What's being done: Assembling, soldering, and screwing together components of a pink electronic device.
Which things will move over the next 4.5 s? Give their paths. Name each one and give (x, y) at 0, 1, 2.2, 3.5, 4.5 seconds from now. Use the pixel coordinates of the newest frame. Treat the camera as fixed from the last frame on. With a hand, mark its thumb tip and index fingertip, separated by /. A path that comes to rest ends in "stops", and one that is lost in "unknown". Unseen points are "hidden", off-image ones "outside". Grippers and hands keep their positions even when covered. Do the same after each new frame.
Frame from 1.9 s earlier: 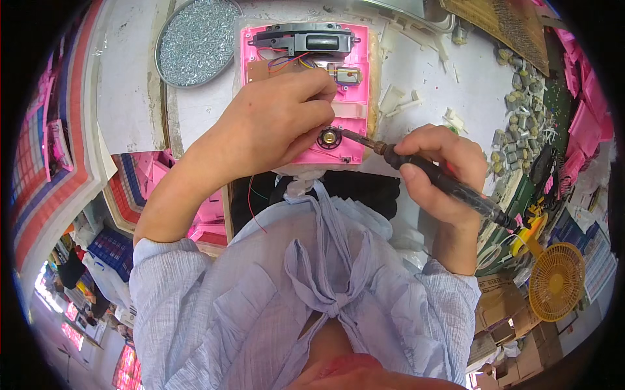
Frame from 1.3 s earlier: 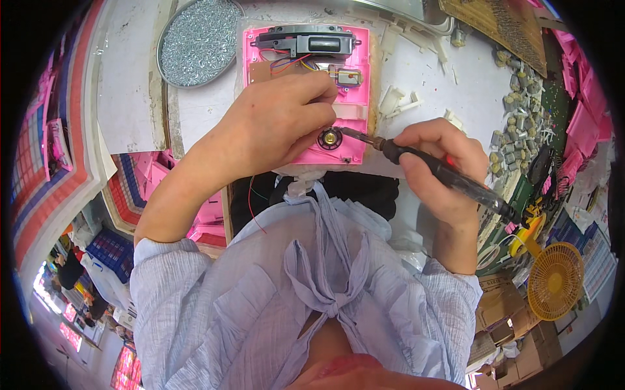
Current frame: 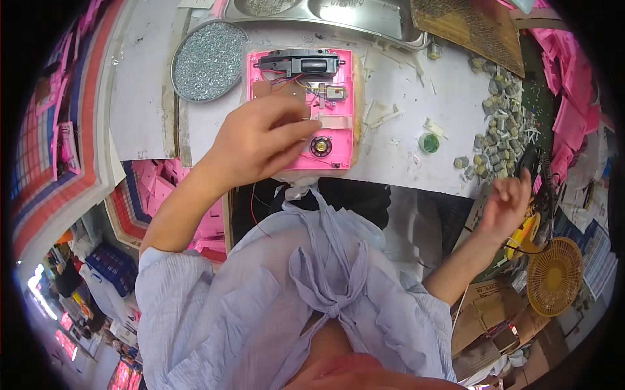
pink plastic back cover: hidden hidden hidden (268, 54) (234, 69)
left hand: (297, 142)/(315, 126) (319, 113)/(331, 94) (328, 87)/(333, 72) (257, 39)/(306, 27) (233, 92)/(245, 65)
right hand: (523, 185)/(523, 169) (350, 93)/(361, 93) (552, 109)/(560, 120) (331, 83)/(332, 44) (353, 77)/(364, 58)

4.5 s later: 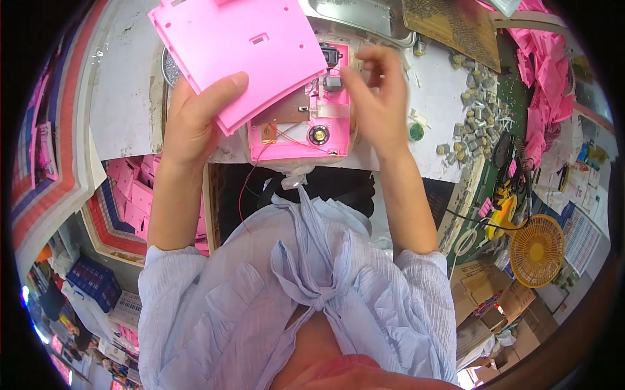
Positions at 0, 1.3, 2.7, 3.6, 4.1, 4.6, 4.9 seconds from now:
pink plastic back cover: (242, 54) (297, 99) (302, 95) stops
left hand: (238, 77)/(247, 53) (269, 129)/(247, 84) (205, 65)/(195, 56) (203, 54)/(204, 52) (261, 64)/(247, 71) (209, 50)/(197, 45) (185, 55)/(180, 54)
right hand: (349, 70)/(360, 52) (341, 143)/(333, 96) (351, 135)/(335, 104) (197, 14)/(206, 9) (353, 43)/(349, 38) (312, 3)/outside (201, 26)/(205, 25)

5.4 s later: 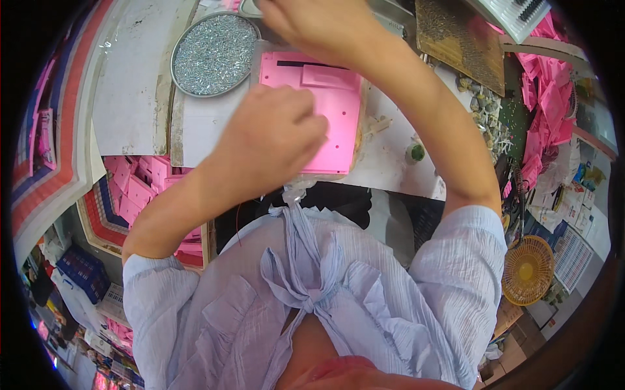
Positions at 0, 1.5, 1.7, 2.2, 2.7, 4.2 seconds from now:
gray electric screwdriver: hidden hidden (479, 5) (510, 218) (510, 218) (465, 232)
left hand: (313, 137)/(307, 133) (209, 52)/(200, 51) (242, 85)/(235, 78) (310, 158)/(310, 150) (312, 158)/(312, 152) (312, 143)/(316, 139)

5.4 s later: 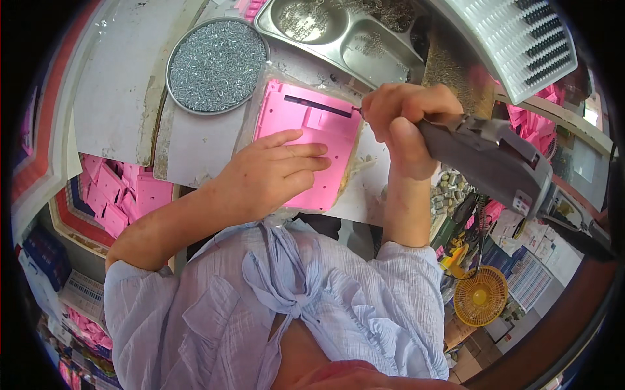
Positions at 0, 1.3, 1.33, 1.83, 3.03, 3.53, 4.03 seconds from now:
gray electric screwdriver: (469, 158) (419, 231) (415, 229) (435, 167) (420, 170) (334, 303) (331, 252)
left hand: (302, 187)/(298, 185) (274, 161)/(270, 155) (273, 161)/(268, 156) (258, 146)/(256, 135) (274, 154)/(274, 140) (263, 166)/(254, 157) (206, 69)/(200, 65)
right hand: (393, 123)/(406, 121) (405, 294)/(398, 217) (403, 293)/(395, 215) (329, 176)/(360, 101) (312, 149)/(311, 90) (304, 297)/(285, 222) (246, 224)/(257, 186)

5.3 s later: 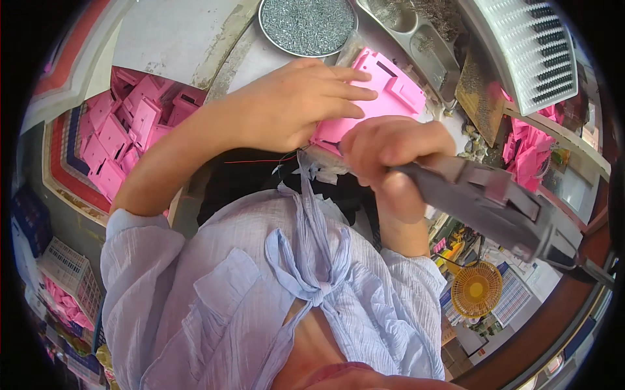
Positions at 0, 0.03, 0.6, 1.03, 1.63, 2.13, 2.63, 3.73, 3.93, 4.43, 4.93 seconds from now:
pink plastic back cover: (376, 99) (376, 99) (376, 99) (376, 99) (376, 99) (376, 99) (376, 99) (376, 99) (376, 99) (187, 94) (158, 159)
gray electric screwdriver: (464, 200) (460, 199) (467, 206) (474, 213) (465, 215) (449, 207) (393, 227) (513, 201) (491, 201) (536, 220) (536, 181)
left hand: (323, 126)/(350, 111) (322, 125)/(349, 110) (325, 127)/(347, 110) (326, 151)/(328, 141) (323, 155)/(324, 145) (317, 133)/(353, 127) (330, 136)/(355, 122) (354, 134)/(381, 124) (358, 132)/(383, 121) (154, 90)/(143, 80) (140, 99)/(135, 104)
right hand: (387, 178)/(392, 152) (375, 176)/(383, 153) (374, 186)/(385, 157) (430, 224)/(432, 177) (413, 221)/(424, 181) (384, 189)/(392, 156) (318, 176)/(333, 169) (470, 165)/(470, 156) (441, 170)/(449, 160) (523, 203)/(529, 183) (518, 159)/(518, 142)

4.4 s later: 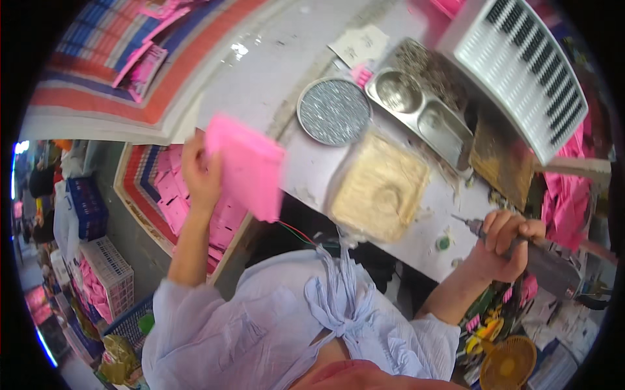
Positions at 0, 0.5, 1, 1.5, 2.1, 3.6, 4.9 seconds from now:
pink plastic back cover: (246, 166) (220, 209) hidden hidden hidden hidden hidden
gray electric screwdriver: (532, 258) (532, 218) (538, 241) (536, 124) stops
pink device base with brown circuit board: hidden hidden hidden hidden (390, 183) (375, 184) (380, 188)
left hand: (223, 157)/(216, 147) (212, 160)/(208, 163) (139, 50)/(133, 50) outside (323, 246)/(336, 219) (356, 247)/(366, 243) (328, 222)/(331, 213)
right hand: (522, 247)/(526, 224) (514, 204)/(513, 187) (517, 226)/(522, 213) (473, 214)/(507, 195) (428, 185)/(410, 191) (374, 241)/(380, 221) (488, 22)/(491, 19)

